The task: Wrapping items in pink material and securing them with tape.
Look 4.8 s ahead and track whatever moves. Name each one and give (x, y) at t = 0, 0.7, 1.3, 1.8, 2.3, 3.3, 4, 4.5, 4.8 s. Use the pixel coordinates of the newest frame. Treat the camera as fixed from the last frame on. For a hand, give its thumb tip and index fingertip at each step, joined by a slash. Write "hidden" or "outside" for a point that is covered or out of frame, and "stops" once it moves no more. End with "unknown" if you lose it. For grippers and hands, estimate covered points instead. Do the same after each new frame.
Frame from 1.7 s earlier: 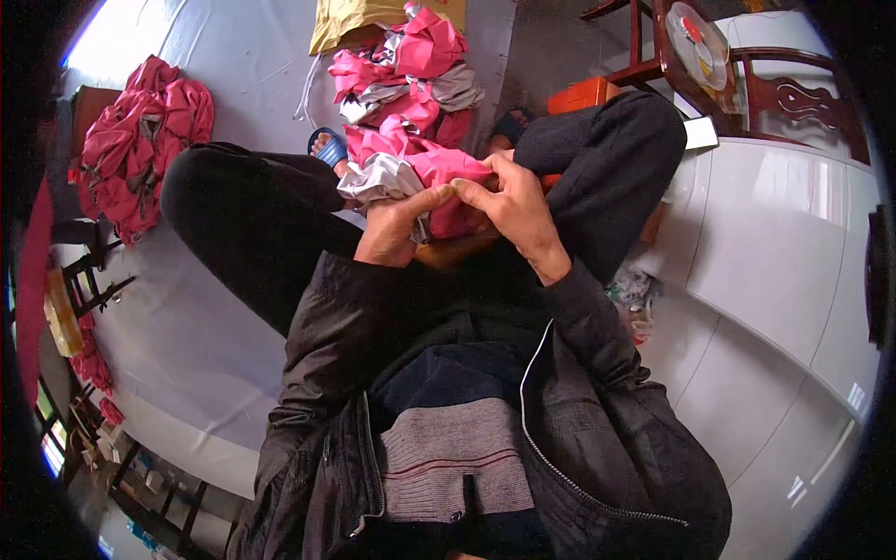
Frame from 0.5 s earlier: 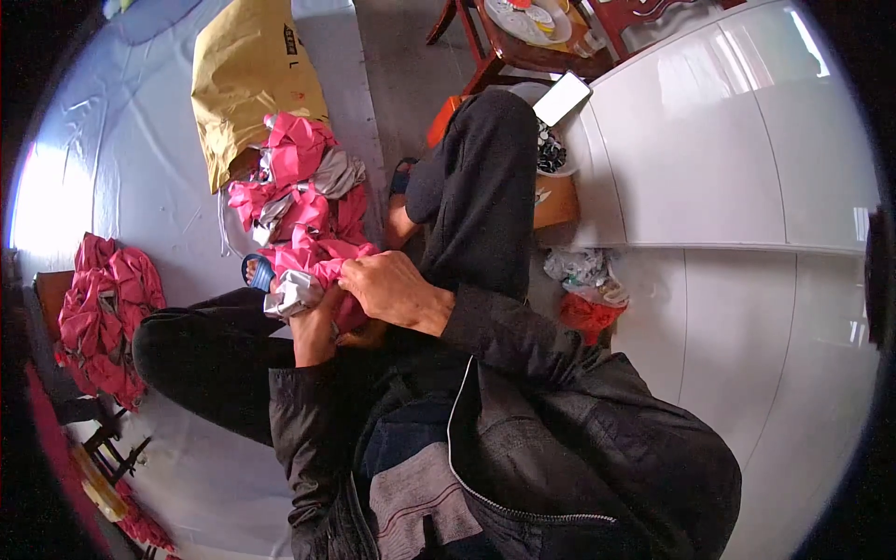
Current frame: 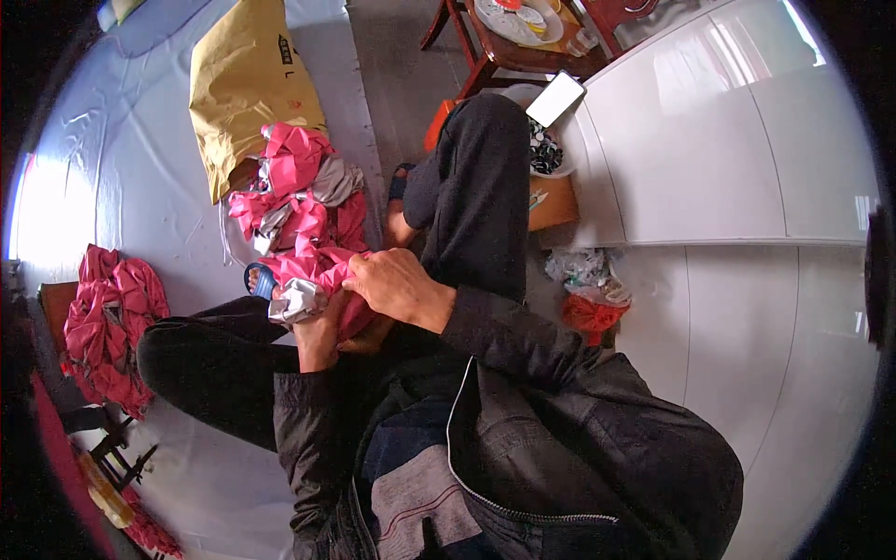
pink and silver folding umbrella: (316, 286) (314, 283) (337, 287) (346, 310) (345, 311) (341, 307) (333, 322) (334, 332) (336, 321)
left hand: (343, 296)/(323, 288) (327, 288)/(319, 285) (340, 331)/(349, 311) (319, 317)/(318, 287) (325, 313)/(316, 293) (327, 305)/(313, 285) (337, 311)/(323, 290) (340, 320)/(326, 297) (334, 314)/(321, 292)
right hand: (346, 286)/(361, 272) (338, 280)/(352, 274) (318, 331)/(308, 324) (342, 313)/(331, 311) (335, 316)/(336, 311) (338, 302)/(353, 303) (353, 311)/(355, 301) (355, 314)/(347, 300) (356, 307)/(350, 294)

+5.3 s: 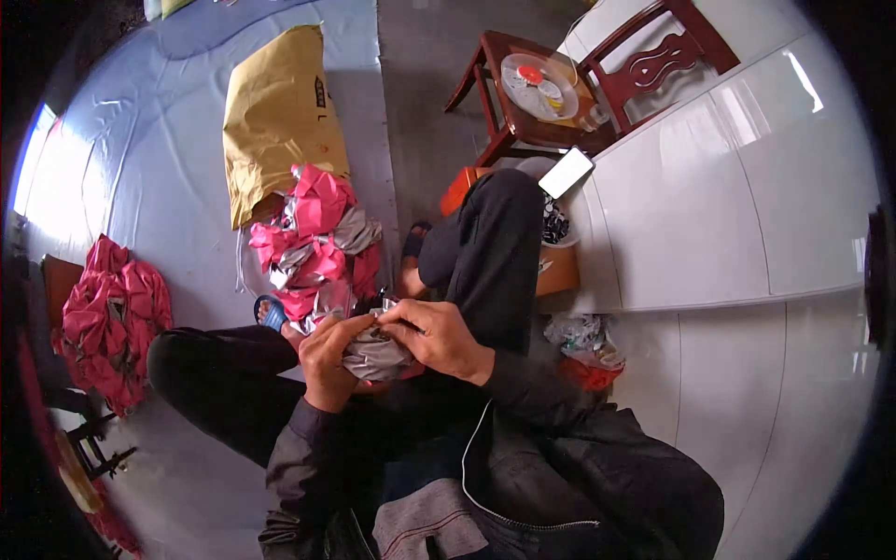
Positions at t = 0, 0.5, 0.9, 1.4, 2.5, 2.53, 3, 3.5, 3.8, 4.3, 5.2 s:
pink and silver folding umbrella: (367, 340) (375, 320) (381, 313) stops
left hand: (368, 344)/(364, 319) (362, 340)/(360, 320) (382, 343)/(359, 319) (381, 344)/(358, 317) (382, 344)/(359, 318) (384, 345)/(359, 318) (394, 347)/(363, 317) (390, 346)/(366, 319) (379, 340)/(369, 318) (380, 336)/(372, 317) (372, 337)/(371, 319)
right hand: (386, 326)/(385, 317) (549, 97)/(544, 100) (591, 101)/(590, 100) (600, 124)/(595, 120) (543, 139)/(534, 126) (543, 138)/(534, 125) (546, 90)/(548, 89) (530, 100)/(535, 101) (536, 103)/(541, 104) (540, 99)/(545, 99) (533, 96)/(536, 99)

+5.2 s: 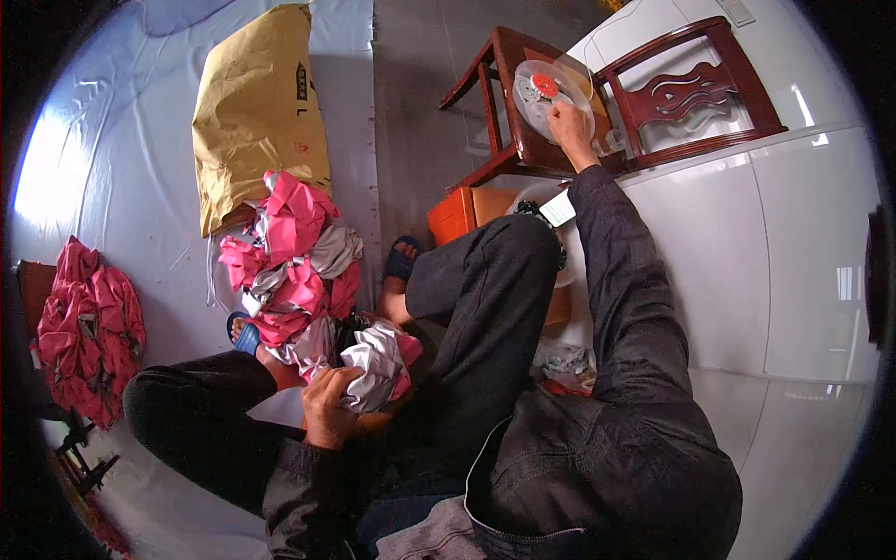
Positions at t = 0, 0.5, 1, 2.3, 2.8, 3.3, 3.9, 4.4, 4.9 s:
pink and silver folding umbrella: (371, 364) (373, 365) (371, 369) (334, 417) (334, 424) (338, 419) (341, 405) (341, 399) (340, 395)
round gray patterned patch: hidden hidden (560, 109) (325, 375) (321, 387) (322, 396) hidden hidden hidden
left hand: (359, 390)/(358, 374) (360, 390)/(361, 374) (381, 406)/(359, 377) (338, 418)/(322, 403) (339, 418)/(324, 408) (335, 415)/(327, 403) (327, 399)/(305, 373) (336, 402)/(318, 380) (332, 397)/(317, 385)
right hand: (550, 109)/(552, 112) (549, 112)/(551, 117) (568, 107)/(570, 103) (335, 378)/(331, 369) (338, 386)/(334, 377) (343, 393)/(336, 384) (343, 397)/(334, 387) (338, 396)/(334, 387) (336, 394)/(335, 385)

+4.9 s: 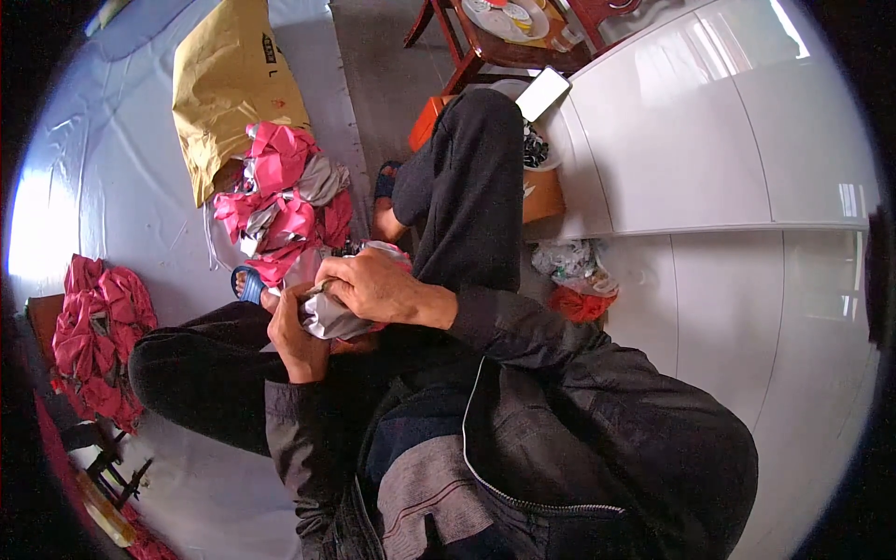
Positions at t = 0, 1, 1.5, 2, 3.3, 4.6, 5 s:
pink and silver folding umbrella: (330, 294) (328, 299) (327, 297) (326, 297) (331, 341) (339, 337) (323, 306)
round gray patterned patch: hidden hidden hidden hidden (354, 372) (388, 393) hidden
left hand: (324, 300)/(308, 287) (313, 299)/(299, 285) (314, 294)/(297, 279) (318, 296)/(302, 280) (349, 395)/(340, 366) (384, 417)/(377, 384) (342, 370)/(337, 349)
right hand: (325, 289)/(324, 282) (320, 285)/(323, 278) (315, 287)/(317, 281) (321, 283)/(320, 278) (312, 245)/(308, 246) (313, 240)/(318, 235) (305, 209)/(301, 216)

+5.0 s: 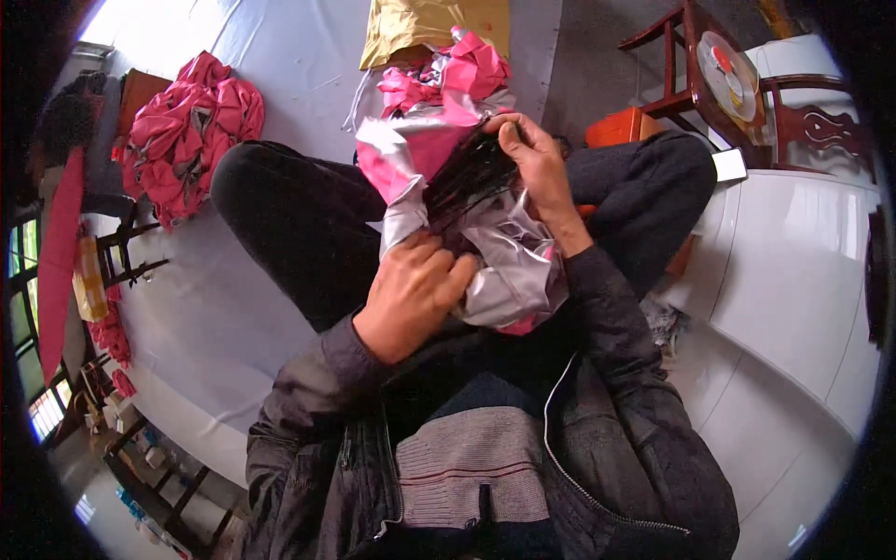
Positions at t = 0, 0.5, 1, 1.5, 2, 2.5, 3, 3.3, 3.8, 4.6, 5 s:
pink and silver folding umbrella: (473, 217) (484, 212) (491, 238) (491, 240) (500, 214) (509, 215) (511, 224) (508, 228) (502, 225) (494, 218) (483, 217)
left hand: (454, 285)/(464, 263) (454, 279)/(465, 259) (471, 305)/(490, 283) (479, 307)/(490, 292) (471, 305)/(474, 293) (477, 307)/(474, 293) (477, 326)/(472, 309) (465, 334)/(462, 315) (458, 329)/(482, 296) (444, 314)/(478, 282) (452, 294)/(481, 267)
right hand: (506, 124)/(495, 128) (532, 123)/(515, 136) (496, 146)/(479, 162) (499, 154)/(485, 159) (550, 132)/(539, 147) (575, 135)/(551, 153) (575, 143)/(553, 153) (576, 145)/(547, 151) (555, 145)/(541, 157) (548, 149)/(535, 164) (537, 143)/(521, 160)

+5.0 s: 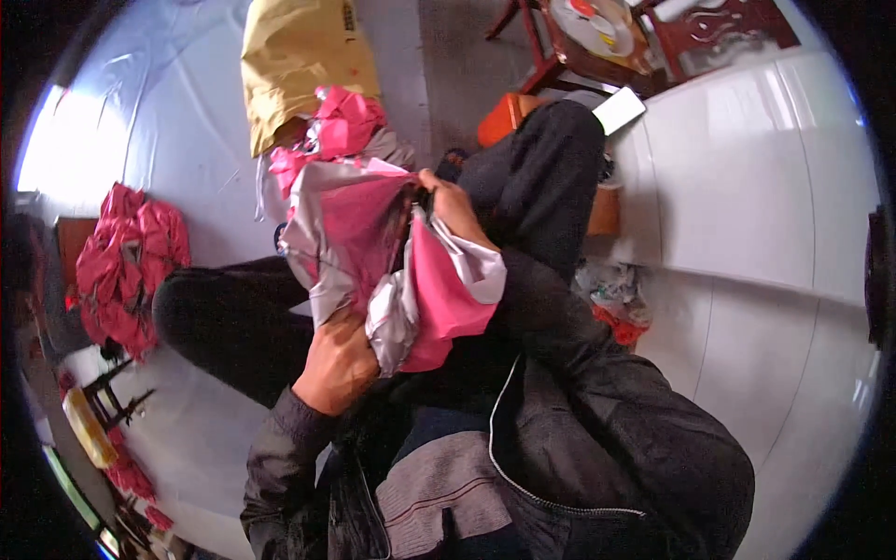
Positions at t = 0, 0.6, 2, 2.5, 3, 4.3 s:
pink and silver folding umbrella: (389, 266) (384, 265) (379, 261) (369, 254) (365, 248) (341, 233)
left hand: (380, 350)/(394, 318) (369, 353)/(382, 329) (368, 348)/(390, 321) (397, 335)/(390, 305) (387, 325)/(386, 287) (347, 279)/(337, 268)
right hand: (422, 173)/(413, 194) (417, 175)/(412, 193) (406, 175)/(401, 197) (367, 166)/(371, 191) (347, 166)/(358, 188) (369, 154)/(369, 152)

